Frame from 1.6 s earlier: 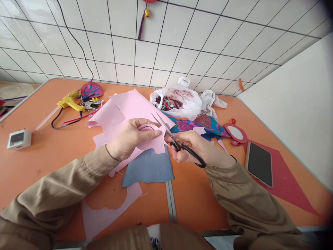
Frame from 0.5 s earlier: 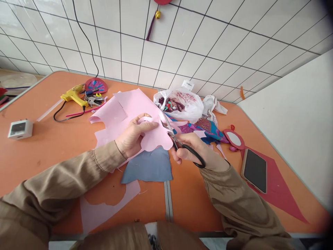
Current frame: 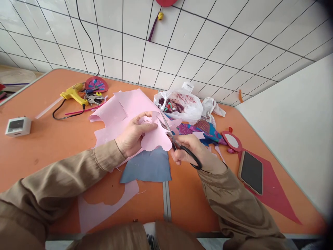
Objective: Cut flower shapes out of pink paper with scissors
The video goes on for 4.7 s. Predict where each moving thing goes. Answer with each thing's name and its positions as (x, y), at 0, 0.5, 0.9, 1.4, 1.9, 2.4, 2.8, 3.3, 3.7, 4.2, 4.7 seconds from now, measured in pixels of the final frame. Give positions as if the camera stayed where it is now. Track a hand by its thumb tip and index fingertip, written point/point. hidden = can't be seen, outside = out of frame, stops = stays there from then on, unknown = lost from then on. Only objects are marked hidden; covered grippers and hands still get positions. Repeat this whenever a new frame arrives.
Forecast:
left hand: (162, 124)/(156, 118) (162, 120)/(164, 122) (161, 118)/(167, 120) (162, 119)/(168, 121) (160, 119)/(168, 117) (159, 120)/(167, 120) (159, 120)/(166, 120) (159, 119)/(166, 120) (159, 119)/(166, 120) (159, 118)/(163, 120) (158, 118)/(162, 119)
right hand: (172, 156)/(174, 155) (178, 154)/(176, 155) (180, 151)/(177, 156) (179, 151)/(178, 156) (178, 151)/(175, 155) (180, 151)/(170, 155) (179, 151)/(175, 158) (178, 151)/(173, 156) (177, 149)/(171, 156) stops

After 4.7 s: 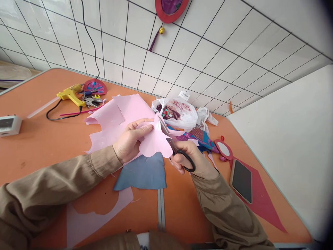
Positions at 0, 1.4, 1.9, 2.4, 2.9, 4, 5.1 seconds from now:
black-handled scissors: (173, 145) (173, 148) (172, 147) (172, 148) (172, 148) (171, 151) (166, 160)
pink paper flower cutout: (156, 141) (147, 142) (147, 142) (146, 143) (145, 144) (140, 146) (127, 148)
left hand: (157, 124)/(160, 126) (161, 126)/(150, 130) (158, 123)/(150, 129) (159, 125)/(151, 131) (162, 127)/(151, 130) (159, 130)/(151, 133) (140, 138)/(141, 135)
right hand: (172, 157)/(173, 160) (174, 163)/(161, 156) (175, 161)/(160, 157) (174, 163)/(160, 159) (177, 164)/(160, 160) (174, 168)/(160, 163) (168, 184)/(158, 172)

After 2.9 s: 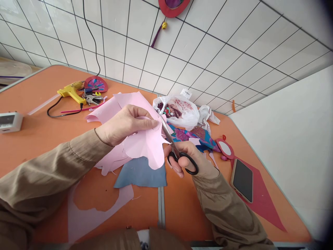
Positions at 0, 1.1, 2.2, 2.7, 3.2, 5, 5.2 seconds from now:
black-handled scissors: (173, 147) (172, 150) (166, 159) (166, 155) (166, 158) (164, 163) (164, 164)
pink paper flower cutout: (146, 142) (140, 144) (127, 146) (127, 144) (126, 144) (121, 150) (120, 150)
left hand: (163, 125)/(152, 128) (160, 128)/(152, 131) (141, 136)/(142, 133) (143, 130)/(132, 133) (142, 131)/(130, 132) (140, 139)/(131, 139) (139, 139)/(129, 140)
right hand: (178, 163)/(161, 158) (175, 167)/(160, 162) (168, 182)/(158, 171) (162, 176)/(158, 167) (163, 180)/(158, 170) (164, 186)/(159, 176) (165, 186)/(159, 176)

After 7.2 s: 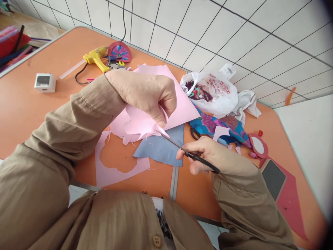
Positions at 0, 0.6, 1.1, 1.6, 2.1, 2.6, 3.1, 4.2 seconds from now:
black-handled scissors: (184, 149) (184, 150) (184, 150) (183, 150) (184, 152) (184, 152) (185, 151) (223, 114)
pink paper flower cutout: (142, 124) (142, 124) (141, 125) (141, 125) (141, 127) (141, 127) (141, 127) (176, 119)
left hand: (175, 127)/(155, 121) (182, 116)/(167, 115) (172, 128)/(156, 123) (173, 129)/(156, 127) (165, 129)/(155, 128) (163, 129)/(156, 130) (167, 124)/(156, 121) (194, 104)/(199, 94)
right hand: (188, 174)/(178, 162) (188, 177)/(180, 163) (187, 177)/(180, 163) (188, 177)/(181, 164) (185, 179)/(180, 164) (184, 176)/(181, 164) (183, 177)/(180, 163) (186, 129)/(195, 116)

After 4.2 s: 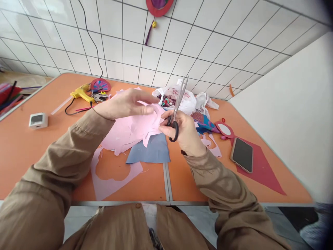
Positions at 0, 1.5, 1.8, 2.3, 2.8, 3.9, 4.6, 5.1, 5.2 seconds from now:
black-handled scissors: (175, 113) (173, 130) (188, 130) (178, 132) (178, 133) (169, 149) stops
pink paper flower cutout: (149, 124) (147, 133) (146, 131) (146, 129) (151, 134) (143, 125) stops
left hand: (155, 111)/(158, 105) (154, 140)/(151, 142) (152, 137)/(149, 138) (153, 135)/(150, 138) (158, 141)/(154, 142) (148, 131)/(147, 132) (151, 132)/(149, 134) stops
right hand: (158, 129)/(162, 119) (155, 141)/(160, 133) (165, 139)/(170, 132) (162, 144)/(164, 136) (160, 144)/(163, 134) (174, 158)/(162, 159) (173, 153)/(160, 159) (178, 149)/(161, 162) (178, 149)/(162, 162)

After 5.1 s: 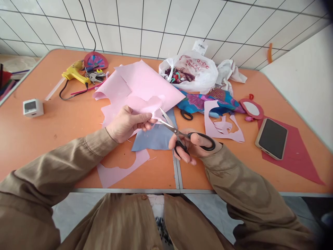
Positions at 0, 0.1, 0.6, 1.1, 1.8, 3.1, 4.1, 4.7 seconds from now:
black-handled scissors: (179, 133) (179, 133) (177, 133) (175, 134) (174, 138) (172, 138) (175, 129) (173, 130)
pink paper flower cutout: (148, 107) (149, 107) (147, 108) (147, 110) (152, 111) (154, 111) hidden (153, 112)
left hand: (155, 115)/(153, 119) (155, 116)/(153, 120) (155, 114)/(150, 116) (154, 113)/(145, 115) (155, 122)/(150, 124) (155, 121)/(149, 129) unknown
right hand: (192, 135)/(169, 149) (191, 135)/(171, 150) (188, 134)/(168, 148) (189, 134)/(165, 150) (185, 141)/(165, 152) (179, 142)/(161, 151) (185, 127)/(165, 143) (185, 128)/(166, 142)

